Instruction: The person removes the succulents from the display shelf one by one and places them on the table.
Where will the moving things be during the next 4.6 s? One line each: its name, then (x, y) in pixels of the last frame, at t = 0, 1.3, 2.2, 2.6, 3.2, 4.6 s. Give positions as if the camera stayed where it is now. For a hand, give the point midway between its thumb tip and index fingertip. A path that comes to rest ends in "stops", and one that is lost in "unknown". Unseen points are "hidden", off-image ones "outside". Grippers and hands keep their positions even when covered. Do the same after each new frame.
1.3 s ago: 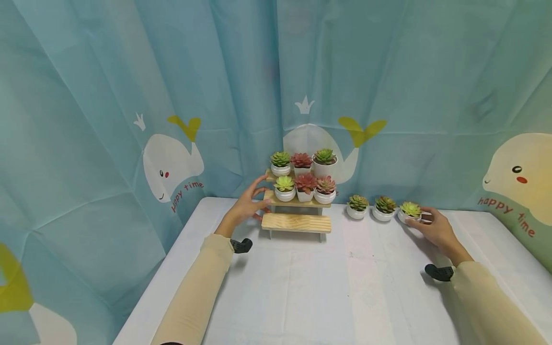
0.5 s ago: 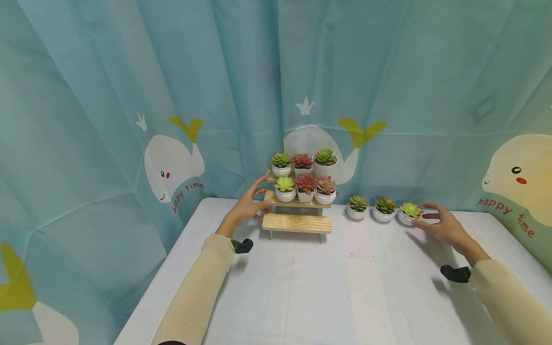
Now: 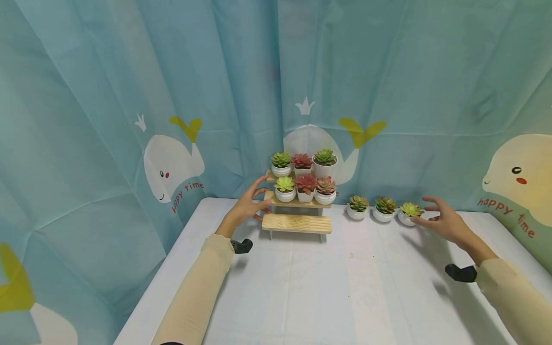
pink succulent in round white pot: (325, 191) (325, 191) (325, 191) (325, 191) (326, 190) (346, 199)
right hand: (418, 208) (364, 187) (331, 189) (327, 190) (326, 192) (347, 201)

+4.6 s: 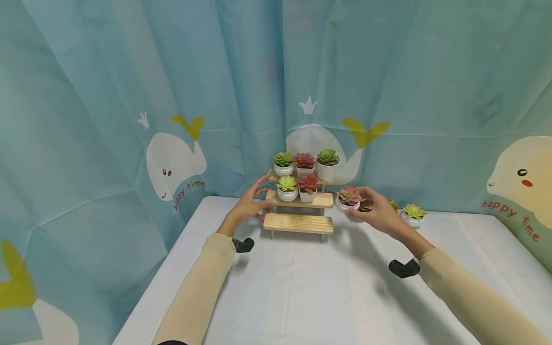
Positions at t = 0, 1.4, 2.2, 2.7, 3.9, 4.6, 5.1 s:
pink succulent in round white pot: (348, 199) (364, 227) (362, 232) (363, 231) (363, 233) stops
right hand: (349, 201) (365, 229) (364, 235) (365, 233) (365, 230) (370, 218) (357, 203)

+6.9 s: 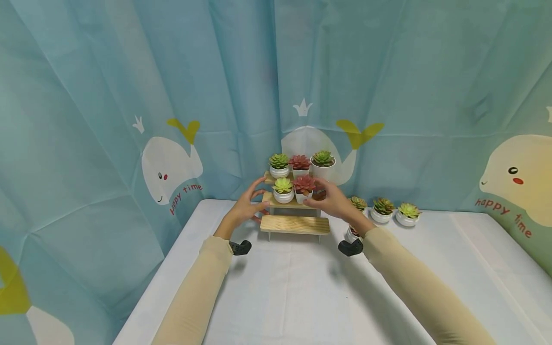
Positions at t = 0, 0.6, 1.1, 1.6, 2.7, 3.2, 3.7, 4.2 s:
red succulent in square white pot: (304, 189) (303, 190) (303, 190) (303, 190) (350, 200) (378, 205) (393, 212) (395, 221)
right hand: (306, 191) (305, 193) (306, 192) (307, 192) (355, 201) (380, 207) (396, 213) (397, 225)

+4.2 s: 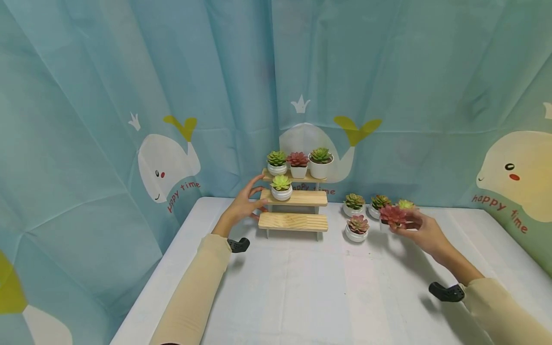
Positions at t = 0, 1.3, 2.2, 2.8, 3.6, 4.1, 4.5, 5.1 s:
red succulent in square white pot: (392, 218) (389, 227) stops
right hand: (395, 222) (391, 229) (391, 228) (394, 226) (397, 209) (382, 200) (360, 191) (327, 187)

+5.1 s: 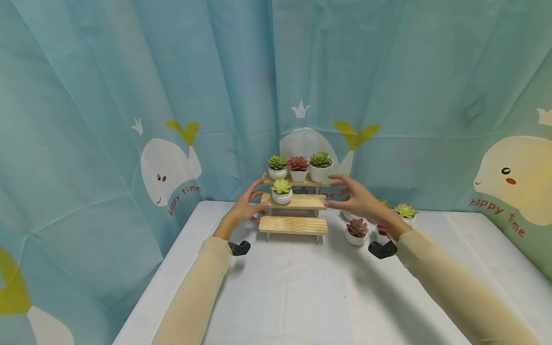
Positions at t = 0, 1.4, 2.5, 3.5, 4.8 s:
light green succulent in ribbed white pot: (281, 192) (281, 192) (282, 191) (282, 191) (312, 194)
right hand: (327, 190) (288, 192) (283, 193) (284, 193) (314, 194)

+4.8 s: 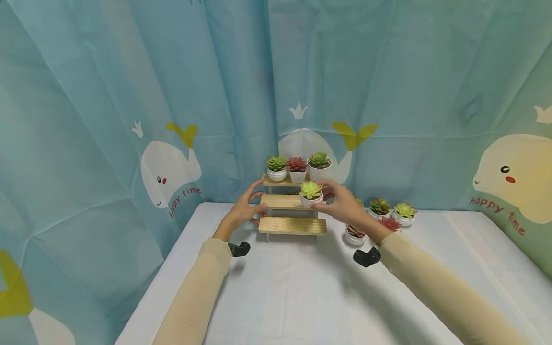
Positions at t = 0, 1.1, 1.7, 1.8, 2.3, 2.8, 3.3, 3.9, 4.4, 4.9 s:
light green succulent in ribbed white pot: (311, 195) (386, 202) (412, 210) (415, 211) (419, 218) (415, 228) (413, 232) stops
right hand: (312, 195) (389, 203) (415, 211) (417, 212) (422, 222) (418, 232) stops

